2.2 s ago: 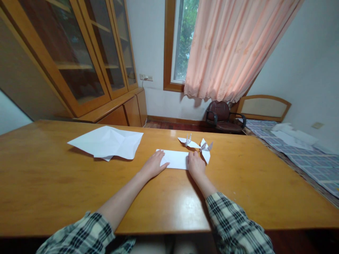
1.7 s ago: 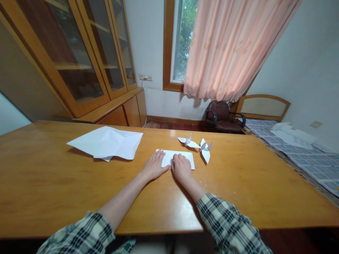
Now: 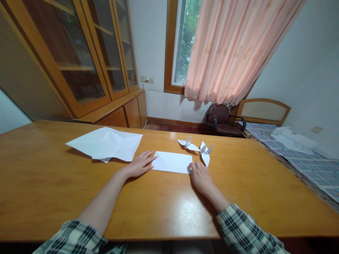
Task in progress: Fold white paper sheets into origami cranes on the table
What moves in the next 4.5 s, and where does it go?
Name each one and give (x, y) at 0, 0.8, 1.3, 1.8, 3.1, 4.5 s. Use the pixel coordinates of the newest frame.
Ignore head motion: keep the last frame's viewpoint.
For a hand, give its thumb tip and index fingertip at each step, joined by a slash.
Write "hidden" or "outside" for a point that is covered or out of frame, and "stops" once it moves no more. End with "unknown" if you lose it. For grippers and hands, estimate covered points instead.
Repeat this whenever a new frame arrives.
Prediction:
left hand: (153, 166)/(157, 157) (152, 163)/(156, 157) (170, 179)/(175, 168) (168, 173)/(173, 174) (167, 163)/(164, 162) (168, 162)/(168, 165)
right hand: (193, 170)/(191, 169) (185, 175)/(182, 168) (179, 173)/(181, 177) (186, 167)/(178, 168) (180, 161)/(182, 168) (176, 167)/(178, 167)

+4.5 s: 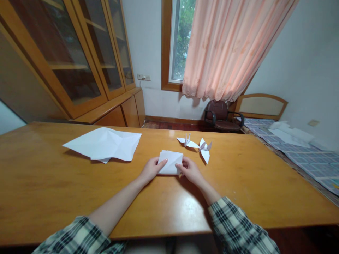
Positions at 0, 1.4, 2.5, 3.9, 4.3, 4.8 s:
folded white paper sheet: (171, 163) (174, 162) (172, 152) (171, 152) (169, 151) (176, 149)
left hand: (168, 160)/(168, 163) (170, 160)/(170, 165) (165, 157)/(164, 166) (163, 155)/(162, 165) (163, 155)/(161, 164) (168, 158)/(167, 168)
right hand: (176, 164)/(178, 165) (182, 157)/(180, 160) (169, 165)/(168, 174) (185, 155)/(179, 167) (182, 155)/(180, 164) (181, 156)/(182, 163)

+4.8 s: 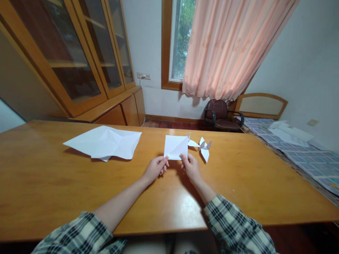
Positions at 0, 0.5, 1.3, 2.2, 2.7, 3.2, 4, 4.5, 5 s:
folded white paper sheet: (176, 147) (175, 147) (173, 151) (174, 149) (173, 149) (169, 154) (166, 150) (169, 152) (167, 155)
left hand: (168, 157)/(167, 166) (169, 157)/(169, 165) (166, 155)/(166, 164) (164, 152)/(170, 161) (163, 153)/(169, 160) (171, 162)/(170, 161) (165, 156)/(165, 156) (168, 156)/(170, 161) (170, 163)/(169, 170)
right hand: (181, 154)/(182, 161) (181, 154)/(182, 161) (175, 159)/(178, 165) (182, 154)/(183, 165) (182, 155)/(183, 165) (180, 156)/(181, 148) (183, 153)/(181, 158) (188, 151)/(185, 151) (185, 152)/(183, 152)

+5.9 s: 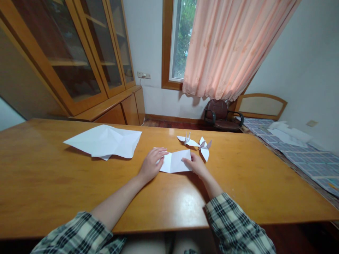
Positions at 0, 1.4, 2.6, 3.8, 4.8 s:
left hand: (163, 158)/(169, 154) (172, 170)/(175, 156) (173, 172)/(176, 162) (173, 172)/(176, 163) (166, 154)/(171, 154)
right hand: (183, 159)/(182, 156) (182, 161)/(187, 160) (185, 160)/(191, 160) (189, 154)/(191, 159) (180, 159)/(180, 160)

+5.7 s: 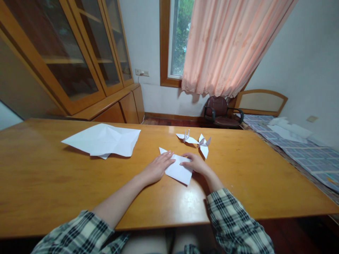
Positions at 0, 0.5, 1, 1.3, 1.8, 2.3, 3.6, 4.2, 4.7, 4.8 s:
folded white paper sheet: (177, 167) (176, 163) (175, 163) (175, 162) (173, 161) stops
right hand: (181, 164)/(181, 159) (193, 160)/(186, 157) (189, 164)/(185, 163) (189, 164)/(185, 164) (182, 157)/(185, 162) (180, 157)/(184, 160) (172, 167)/(178, 157) (185, 158)/(188, 153) (189, 155)/(188, 153) (190, 155)/(189, 153)

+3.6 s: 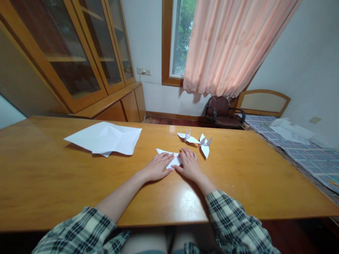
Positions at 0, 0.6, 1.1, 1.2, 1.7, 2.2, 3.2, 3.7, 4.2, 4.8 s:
right hand: (173, 166)/(178, 156) (185, 158)/(188, 152) (190, 154)/(189, 152) (191, 154)/(189, 152) (184, 154)/(186, 155) (182, 156)/(187, 159) (182, 154)/(179, 158) (179, 158)/(175, 155) (180, 156)/(176, 155) (176, 158)/(174, 153)

